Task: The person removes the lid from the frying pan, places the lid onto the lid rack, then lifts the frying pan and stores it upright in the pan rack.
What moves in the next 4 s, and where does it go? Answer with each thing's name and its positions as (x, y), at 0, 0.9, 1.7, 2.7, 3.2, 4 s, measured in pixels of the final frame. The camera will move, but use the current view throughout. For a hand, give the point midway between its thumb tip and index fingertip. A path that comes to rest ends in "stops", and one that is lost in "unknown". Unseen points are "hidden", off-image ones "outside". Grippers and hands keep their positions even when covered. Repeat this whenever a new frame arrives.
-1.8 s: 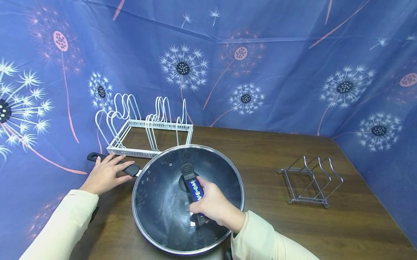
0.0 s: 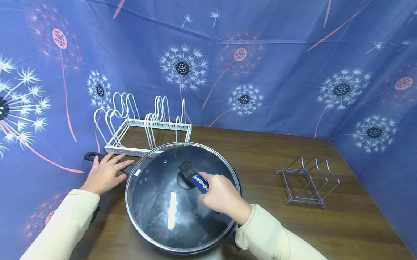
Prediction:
glass pan lid with black handle: (183, 195) (203, 180) (229, 164) (287, 151) (320, 139) (364, 146)
left hand: (131, 169) (130, 170) (131, 167) (185, 166) (212, 175) (252, 174)
right hand: (204, 186) (214, 179) (242, 168) (295, 154) (322, 146) (371, 154)

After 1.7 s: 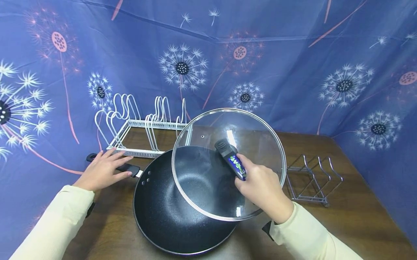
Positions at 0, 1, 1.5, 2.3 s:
glass pan lid with black handle: (229, 164) (287, 149) (321, 138) (367, 143)
left hand: (132, 167) (185, 166) (213, 175) (253, 173)
right hand: (242, 167) (296, 153) (323, 144) (374, 152)

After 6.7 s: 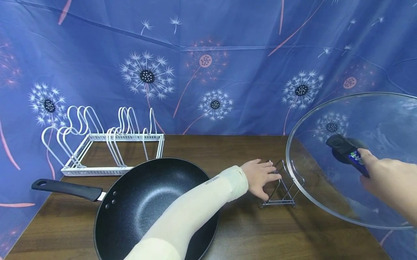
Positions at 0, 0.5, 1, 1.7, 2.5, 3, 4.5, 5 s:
glass pan lid with black handle: hidden hidden (359, 159) (354, 159) (351, 162) (352, 165) (343, 170) (341, 169)

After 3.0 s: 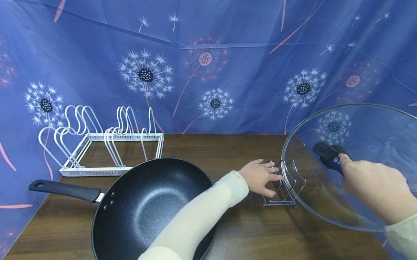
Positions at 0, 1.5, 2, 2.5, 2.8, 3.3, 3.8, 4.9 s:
glass pan lid with black handle: (356, 166) (346, 171) (345, 170) stops
right hand: (355, 171) (348, 173) (345, 171) (345, 170) (343, 171) (338, 173) (336, 173) (330, 176)

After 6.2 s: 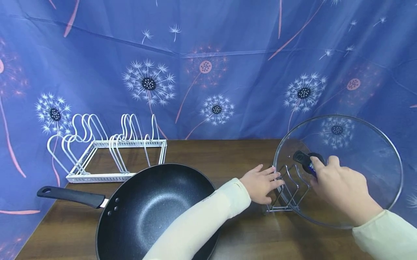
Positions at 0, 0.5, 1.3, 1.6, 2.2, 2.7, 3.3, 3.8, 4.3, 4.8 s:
black frying pan: (158, 218) (158, 218) (158, 218) (158, 218) (158, 218) (159, 220) (161, 220) (161, 221) (167, 219) (171, 217)
left hand: (283, 193) (264, 190) (185, 178) (140, 182) (95, 195) (90, 199) (90, 202) (85, 206) (89, 210) (92, 210)
right hand: (319, 166) (289, 174) (238, 211) (231, 218) (223, 221) (224, 221) (225, 220) (225, 218) (229, 214) (231, 211)

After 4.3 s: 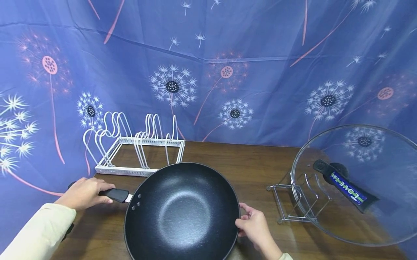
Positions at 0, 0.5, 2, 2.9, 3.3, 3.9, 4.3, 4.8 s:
black frying pan: (182, 214) (186, 213) (202, 210) (204, 209) (209, 203) (215, 188) (215, 186) (215, 184)
left hand: (114, 198) (116, 199) (130, 207) (116, 206) (124, 208) (136, 210) (137, 209) (139, 214)
right hand: (243, 217) (244, 214) (258, 215) (255, 227) (262, 217) (267, 194) (264, 201) (263, 204)

